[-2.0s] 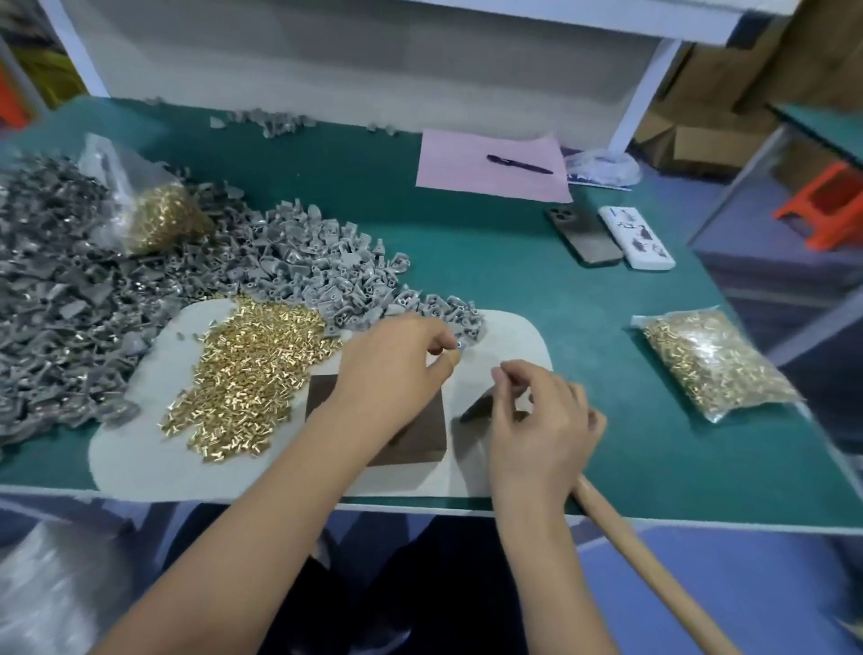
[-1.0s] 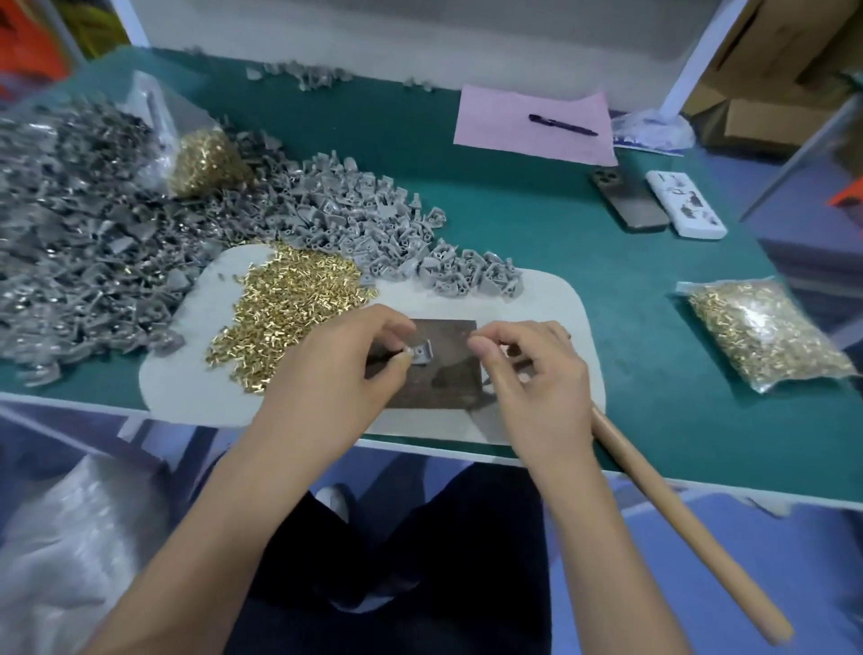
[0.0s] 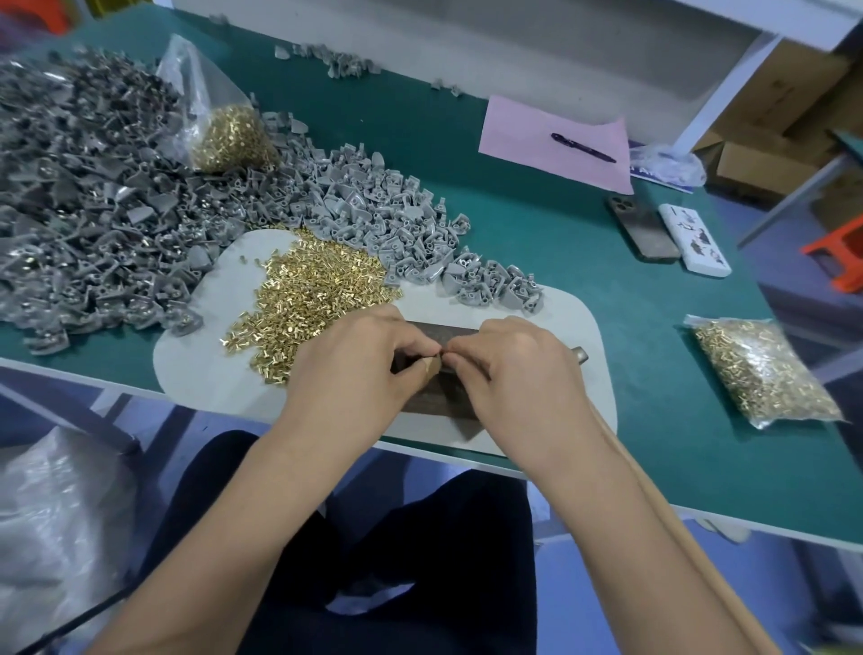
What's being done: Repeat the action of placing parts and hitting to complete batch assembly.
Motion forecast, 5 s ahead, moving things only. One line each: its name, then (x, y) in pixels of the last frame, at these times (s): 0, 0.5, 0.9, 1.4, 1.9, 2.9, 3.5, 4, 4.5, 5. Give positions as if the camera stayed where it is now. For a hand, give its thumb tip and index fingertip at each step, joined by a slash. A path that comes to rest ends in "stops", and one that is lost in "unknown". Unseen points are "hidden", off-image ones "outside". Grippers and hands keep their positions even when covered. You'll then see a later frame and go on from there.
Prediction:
wooden-handled hammer: (647, 486) (647, 486) (647, 486) (647, 486) (589, 410) (553, 336) (537, 345) (538, 341) (549, 357) (603, 464)
left hand: (437, 356)/(441, 349) (443, 356)/(443, 347) (434, 355)/(437, 346) (437, 357)/(438, 352) (441, 356)/(437, 354) (447, 351)/(440, 349) (447, 349)/(443, 346) (441, 353)/(439, 348) (444, 352)/(440, 345) (410, 390)/(416, 380)
right hand: (446, 349)/(447, 367) (458, 357)/(448, 367) (448, 343)/(447, 360) (451, 355)/(444, 358) (570, 402)/(584, 398) (563, 339)/(554, 305) (543, 354)/(534, 324) (540, 347)/(539, 316) (561, 362)/(551, 335) (451, 376)/(443, 359)

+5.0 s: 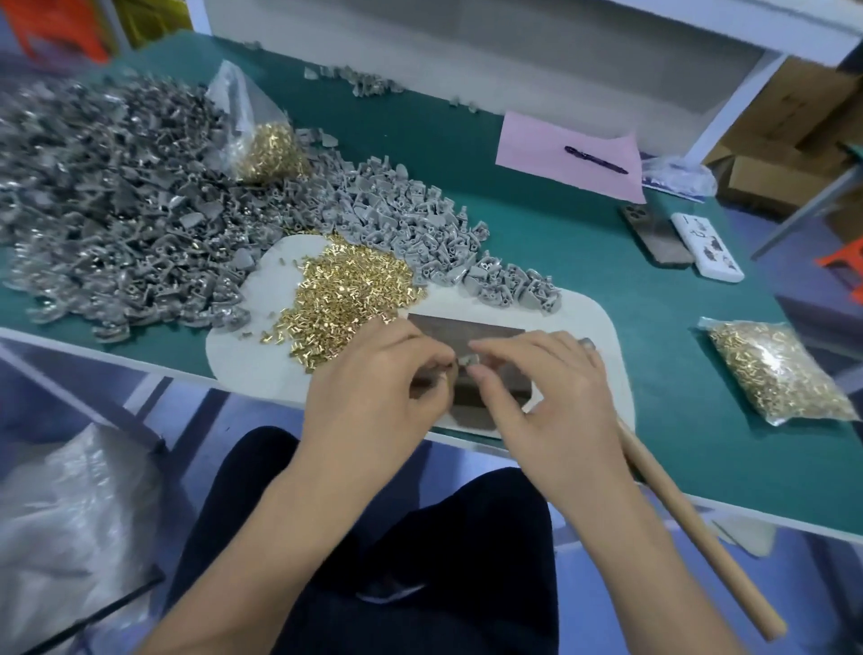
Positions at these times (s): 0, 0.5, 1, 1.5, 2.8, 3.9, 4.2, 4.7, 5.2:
small grey plastic part: (465, 362) (282, 359) (214, 343) (254, 325) hidden hidden hidden hidden hidden
small grey plastic part: hidden hidden hidden hidden (464, 264) (444, 309) (461, 338) (460, 358) (463, 352)
left hand: (443, 378)/(449, 368) (267, 367)/(266, 361) (187, 352)/(184, 353) (236, 331)/(238, 330) (467, 266)/(461, 256) (434, 315)/(450, 313) (455, 344)/(451, 358) (429, 323)/(405, 355) (473, 349)/(480, 344)
right hand: (483, 364)/(475, 349) (302, 357)/(293, 356) (235, 322)/(243, 325) (291, 291)/(299, 297) (559, 335)/(554, 336) (538, 339)/(536, 343) stops

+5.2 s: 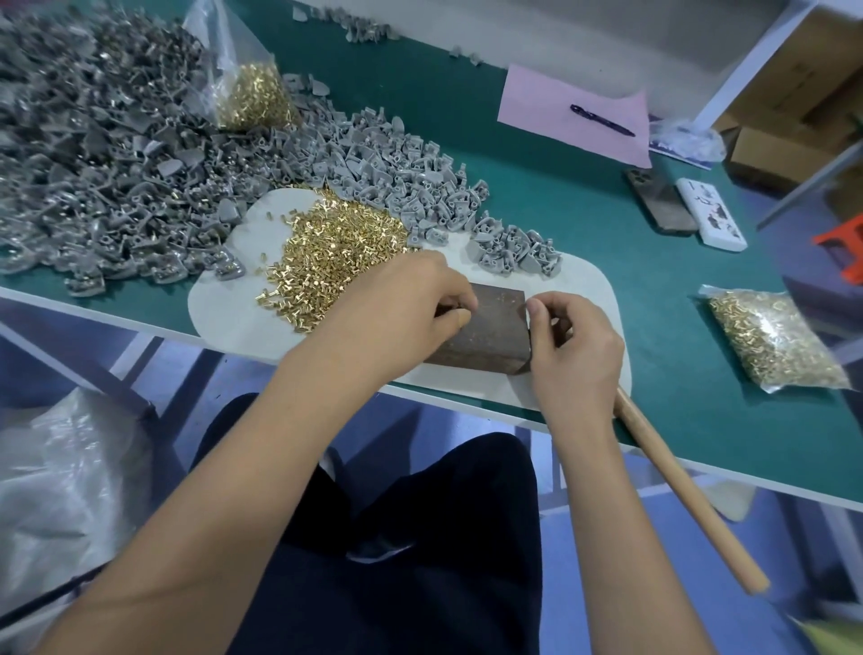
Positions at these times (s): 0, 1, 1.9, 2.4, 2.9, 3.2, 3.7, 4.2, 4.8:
wooden-handled hammer: (650, 439) (650, 439) (650, 439) (650, 439) (650, 439) (650, 439) (650, 439) (650, 439) (544, 283)
left hand: (469, 309)/(476, 304) (445, 315)/(452, 309) (444, 317)/(449, 305) (453, 315)/(451, 310) unknown
right hand: (539, 303)/(534, 307) (461, 311)/(462, 315) (468, 321)/(465, 320) (467, 317)/(461, 326) unknown

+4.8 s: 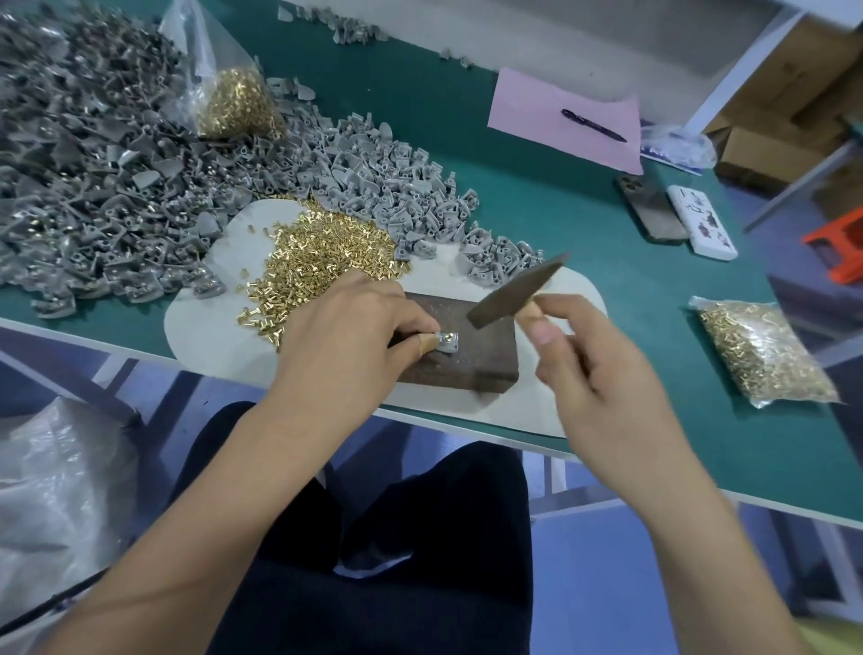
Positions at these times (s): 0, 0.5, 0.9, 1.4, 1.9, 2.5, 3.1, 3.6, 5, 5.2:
wooden-handled hammer: (531, 313) (531, 304) (492, 335) (532, 337) (527, 356) stops
small grey plastic part: (446, 343) (448, 343) (443, 342) (443, 342) (255, 324) (189, 296) (213, 288) hidden hidden hidden
left hand: (441, 334)/(437, 328) (442, 333)/(439, 327) (443, 336)/(443, 320) (433, 331)/(434, 328) (248, 333)/(243, 333) (172, 299)/(155, 307) (189, 307)/(194, 292) (266, 268)/(271, 264) (415, 251)/(428, 247) (425, 242)/(431, 241)
right hand: (539, 324)/(517, 323) (539, 323)/(522, 292) (506, 346)/(493, 319) (534, 333)/(531, 321) (272, 319)/(268, 316) (224, 309)/(232, 311) (218, 290)/(239, 298) (356, 237)/(355, 277) (488, 267)/(484, 307) (505, 262)/(491, 291)

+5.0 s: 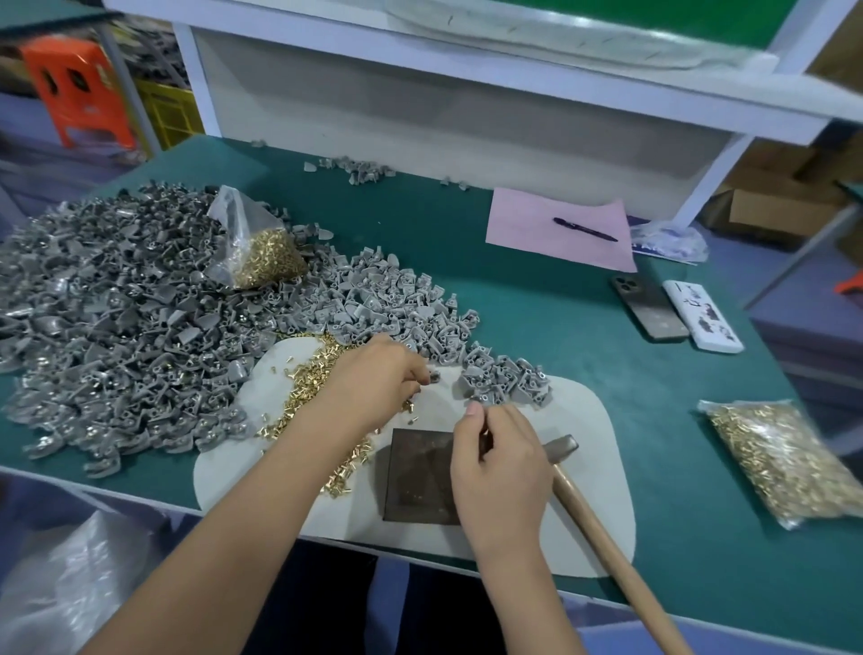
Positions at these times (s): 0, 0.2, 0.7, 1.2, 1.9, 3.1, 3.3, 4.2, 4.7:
wooden-handled hammer: (614, 560) (614, 560) (614, 560) (614, 560) (614, 560) (546, 475) (522, 471) (501, 487) (528, 487)
small grey plastic part: (431, 377) (433, 377) (452, 482) (444, 477) hidden (461, 471) stops
left hand: (417, 380)/(429, 374) (424, 375)/(430, 373) (450, 470)/(441, 469) (433, 479)/(440, 472) (424, 485)/(425, 489) (453, 470)/(451, 460) (454, 467)/(452, 458) (452, 464)/(453, 455) (445, 469)/(443, 462)
right hand: (479, 407)/(478, 446) (494, 404)/(484, 431) (483, 470)/(480, 465) (451, 462)/(459, 475) (456, 470)/(445, 481) (562, 469)/(538, 469) (541, 461)/(522, 447) (527, 464)/(521, 438) (540, 471)/(528, 444)

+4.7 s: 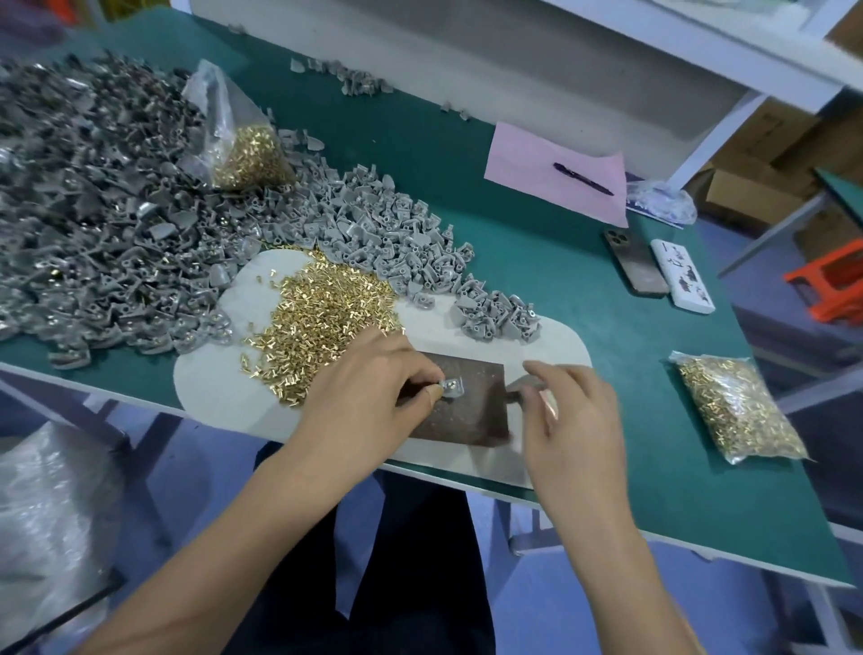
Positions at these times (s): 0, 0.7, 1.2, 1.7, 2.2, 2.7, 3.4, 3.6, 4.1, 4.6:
wooden-handled hammer: (539, 394) (428, 397) stops
small grey plastic part: (453, 388) (206, 344) (208, 326) hidden hidden hidden hidden hidden hidden hidden
heap of riveted grey parts: (108, 209) (108, 209) (108, 209) (108, 209) (108, 209) (95, 209) (65, 170) (43, 166) (32, 178) (32, 178)
left hand: (442, 386)/(440, 381) (200, 357)/(199, 353) (179, 334)/(175, 330) (204, 323)/(230, 286) (233, 316)/(246, 307) (122, 323)/(38, 262) (139, 311)/(89, 223) (148, 312)/(78, 214) (213, 320)/(225, 299) (269, 355)/(278, 327)
right hand: (530, 396)/(521, 371) (222, 335)/(213, 332) (243, 313)/(247, 316) (262, 295)/(265, 301) (268, 291)/(266, 292) (159, 281)/(151, 283) (160, 235)/(154, 235) (161, 231)/(154, 231) (293, 231)/(286, 233) (375, 324)/(368, 321)

